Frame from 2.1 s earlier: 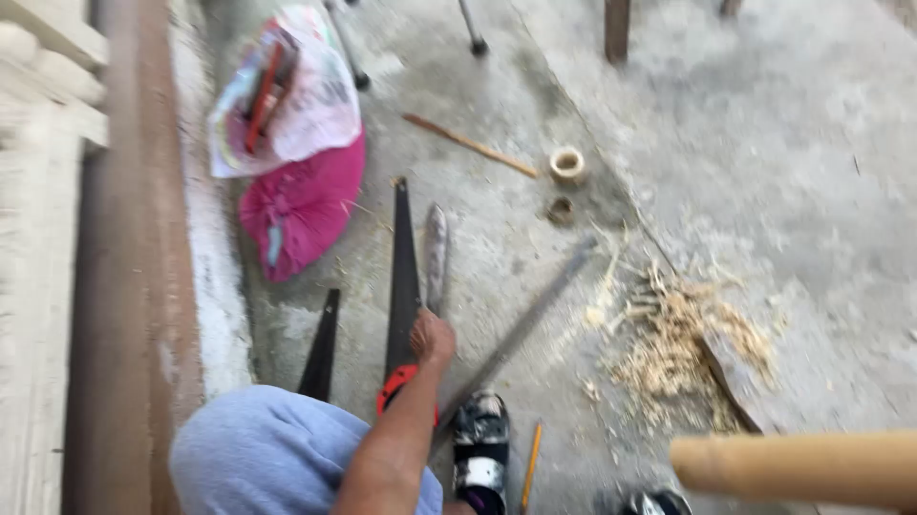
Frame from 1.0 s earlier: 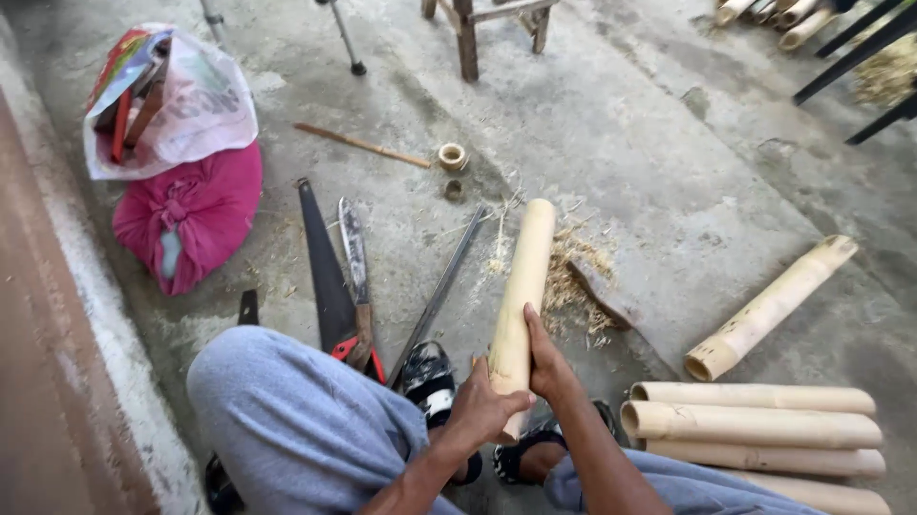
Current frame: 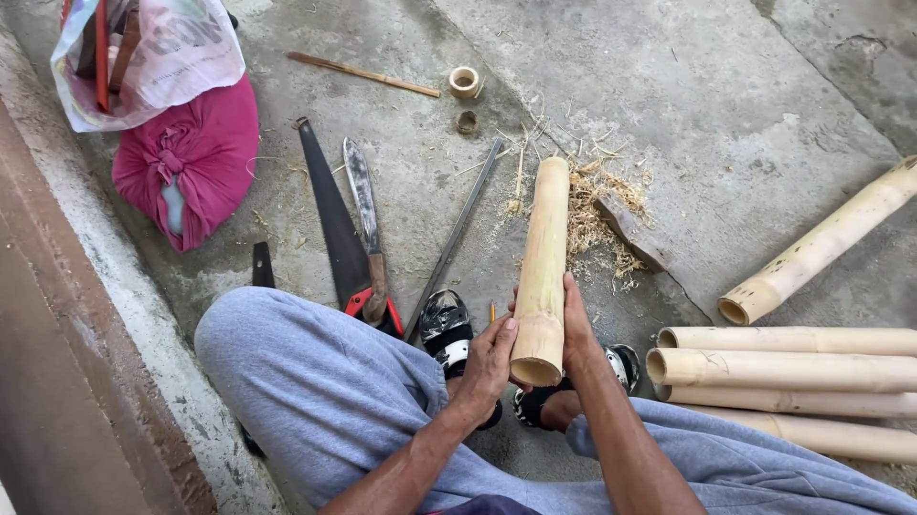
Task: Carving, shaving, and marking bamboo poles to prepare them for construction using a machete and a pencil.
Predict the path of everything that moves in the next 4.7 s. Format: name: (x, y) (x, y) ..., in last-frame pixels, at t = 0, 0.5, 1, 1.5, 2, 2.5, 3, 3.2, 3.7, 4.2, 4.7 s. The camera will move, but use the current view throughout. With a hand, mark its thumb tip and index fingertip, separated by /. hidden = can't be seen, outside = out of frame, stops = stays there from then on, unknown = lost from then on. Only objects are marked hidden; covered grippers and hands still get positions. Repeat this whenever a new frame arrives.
pale shaved bamboo tube: (545, 269) (541, 274) (585, 271) (604, 287) (589, 291) (594, 290) (592, 290) (593, 292) (597, 289) (607, 275) (576, 295)
orange pencil: (491, 313) (491, 313) (491, 313) (491, 313) (491, 313) (501, 306) (510, 299) (489, 260) (445, 258) (436, 268) (436, 268)
left hand: (511, 322)/(525, 314) (528, 335)/(518, 326) (555, 382)/(533, 328) (535, 360)/(518, 334) (439, 287)/(427, 278) (504, 321)/(501, 323) (505, 314)/(498, 315) (482, 276)/(478, 279) (436, 269)/(427, 270) (429, 256)/(413, 254) (417, 263)/(402, 255)
right hand: (569, 273)/(518, 284) (564, 281)/(524, 291) (563, 284)/(574, 291) (570, 288)/(593, 306) (553, 299)/(590, 318) (565, 296)/(592, 311) (561, 299)/(591, 312) (558, 301)/(588, 315) (539, 319)/(573, 334) (547, 320)/(570, 334) (579, 356)/(586, 360)

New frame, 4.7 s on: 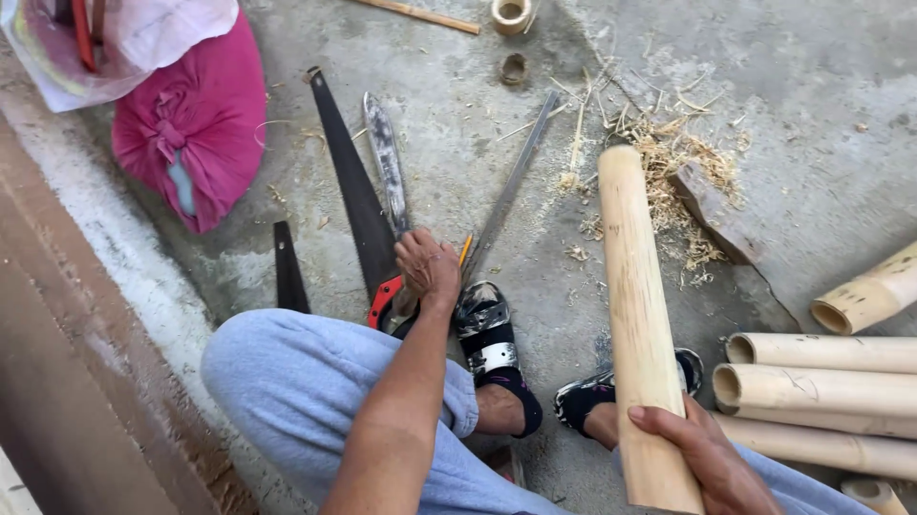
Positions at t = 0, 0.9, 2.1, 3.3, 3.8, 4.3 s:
pale shaved bamboo tube: (640, 315) (748, 351) (764, 364) stops
machete with wooden handle: (397, 207) (566, 155) (719, 315) (663, 285) (648, 284) (636, 267)
left hand: (447, 244)/(429, 236) (534, 227)/(528, 228) (665, 334)/(620, 342) (651, 305)/(608, 322) (638, 304)/(595, 322) (632, 290)/(595, 313)
right hand: (636, 404)/(643, 392) (852, 498)/(880, 451) (868, 504)/outside outside outside/(880, 502) (871, 505)/outside

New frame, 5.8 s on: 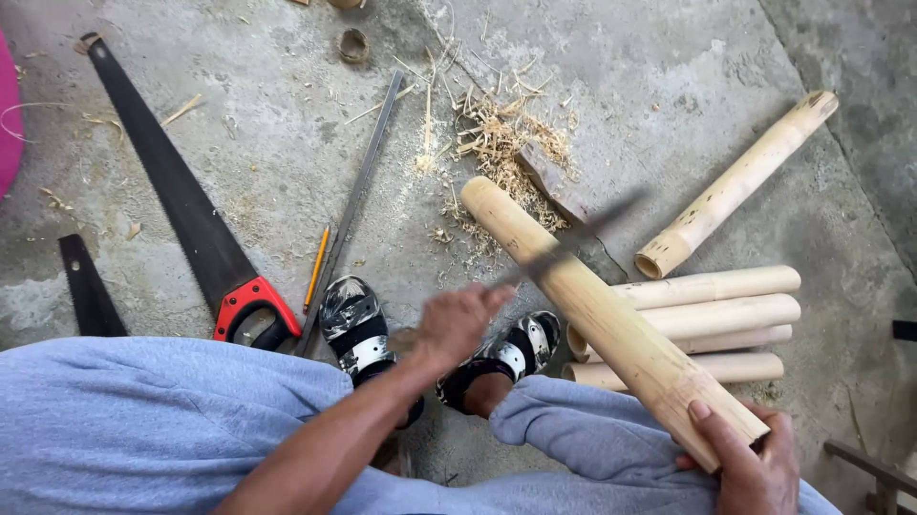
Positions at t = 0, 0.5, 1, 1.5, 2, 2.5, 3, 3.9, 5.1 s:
machete with wooden handle: (533, 269) (568, 289) (622, 336) (621, 338) (532, 254) (480, 226) (496, 233) (459, 215) (655, 372)
left hand: (511, 299)/(481, 317) (530, 319)/(495, 332) (568, 355)/(520, 359) (564, 356)/(520, 360) (514, 283)/(489, 295) (482, 247)/(454, 271) (487, 256)/(456, 278) (461, 230)/(437, 258) (593, 386)/(537, 381)
right hand: (695, 416)/(717, 410) (709, 402)/(729, 405) (729, 404)/(734, 406) (730, 402)/(722, 408) (730, 397)/(698, 391) (738, 406)/(710, 403) (740, 416)/(711, 411) (751, 412)/(714, 409) (688, 424)/(723, 405)

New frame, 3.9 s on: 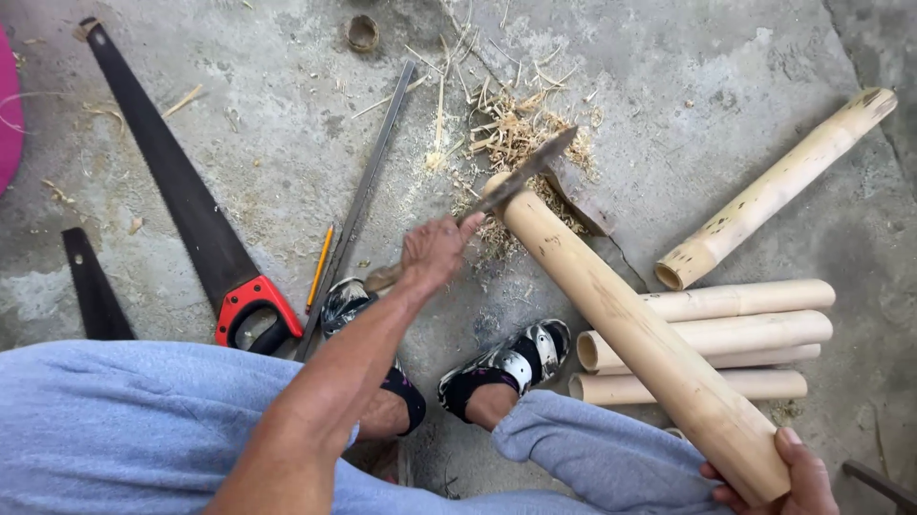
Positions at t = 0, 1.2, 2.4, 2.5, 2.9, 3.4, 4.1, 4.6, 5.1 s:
machete with wooden handle: (484, 206) (692, 391) (636, 339) (683, 387) (502, 225) (509, 223) (497, 218) (500, 212) (513, 218)
left hand: (486, 222)/(459, 250) (623, 402)/(560, 389) (594, 363)/(540, 360) (620, 399)/(563, 385) (503, 246)/(470, 272) (503, 250)/(472, 274) (498, 240)/(468, 266) stops
right hand: (788, 431)/(746, 422) (721, 445)/(761, 427) (738, 443)/(750, 427) (737, 444)/(758, 432) (738, 440)/(761, 427) (737, 437)/(736, 419) (739, 437)/(739, 422) (754, 437)/(744, 419) (758, 434)/(740, 419)

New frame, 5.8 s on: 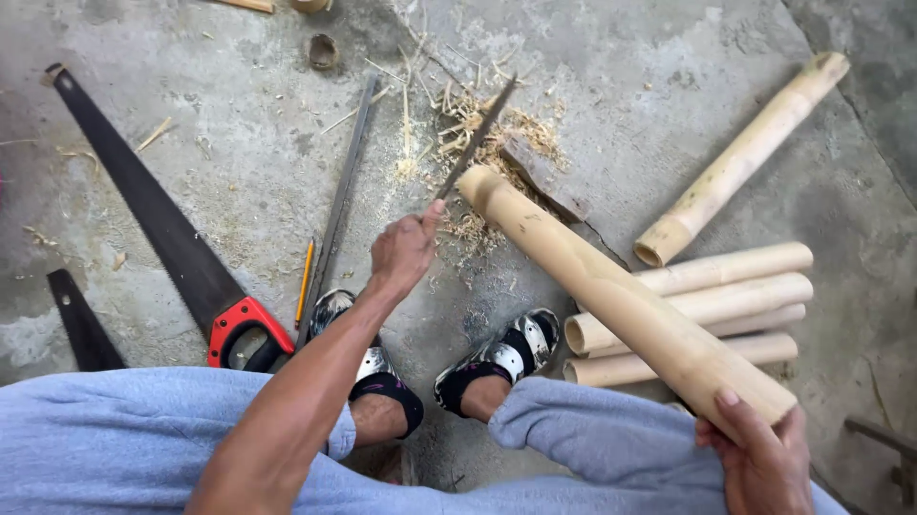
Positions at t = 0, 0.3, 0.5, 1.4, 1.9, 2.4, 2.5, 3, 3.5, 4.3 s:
pale shaved bamboo tube: (619, 300) (604, 302) (603, 314) (601, 329) (598, 332) (596, 329) (596, 328) (595, 332) (589, 333) (583, 336)
machete with wooden handle: (447, 189) (520, 257) (604, 352) (590, 332) (616, 360) (560, 300) (543, 288) (590, 355) (492, 265) (548, 336)
left hand: (441, 211)/(424, 249) (497, 285)/(466, 306) (559, 380)/(506, 385) (542, 355)/(497, 357) (553, 377)/(501, 373) (517, 318)/(474, 328) (505, 309)/(466, 319) (535, 377)/(513, 364) (483, 293)/(447, 319) (509, 374)/(497, 353)
right hand: (732, 394)/(729, 379) (674, 432)/(730, 389) (665, 436)/(726, 397) (654, 451)/(688, 422) (654, 448)/(711, 417) (648, 453)/(675, 423) (647, 449)/(693, 410) (644, 449)/(724, 412) (639, 450)/(710, 414) (632, 447)/(718, 407)

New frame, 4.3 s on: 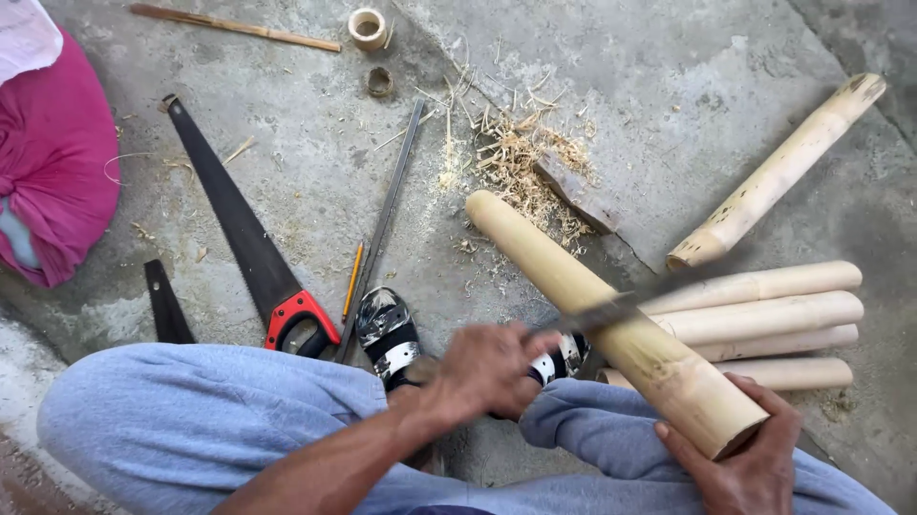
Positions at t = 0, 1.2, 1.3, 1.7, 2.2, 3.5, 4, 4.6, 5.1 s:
pale shaved bamboo tube: (610, 322) (583, 319) (577, 322) (553, 258) (612, 340) (596, 368) (592, 389) (559, 277) (555, 265)
machete with wooden handle: (576, 320) (310, 217) (313, 217) (323, 247) stops
left hand: (541, 351)/(533, 342) (330, 239)/(311, 243) (331, 243)/(310, 244) (492, 276)/(482, 260) (532, 496)/(515, 377) outside/(538, 436) (531, 505)/(539, 446) (530, 370)/(502, 324) (516, 353)/(494, 317)
right hand: (665, 424)/(748, 381) (658, 357)/(622, 375) (594, 327)/(572, 362) (525, 302)/(554, 285) (681, 266)/(671, 230) (736, 231)/(699, 213) (843, 187)/(841, 176) (545, 253)/(575, 261) (527, 265)/(572, 268)

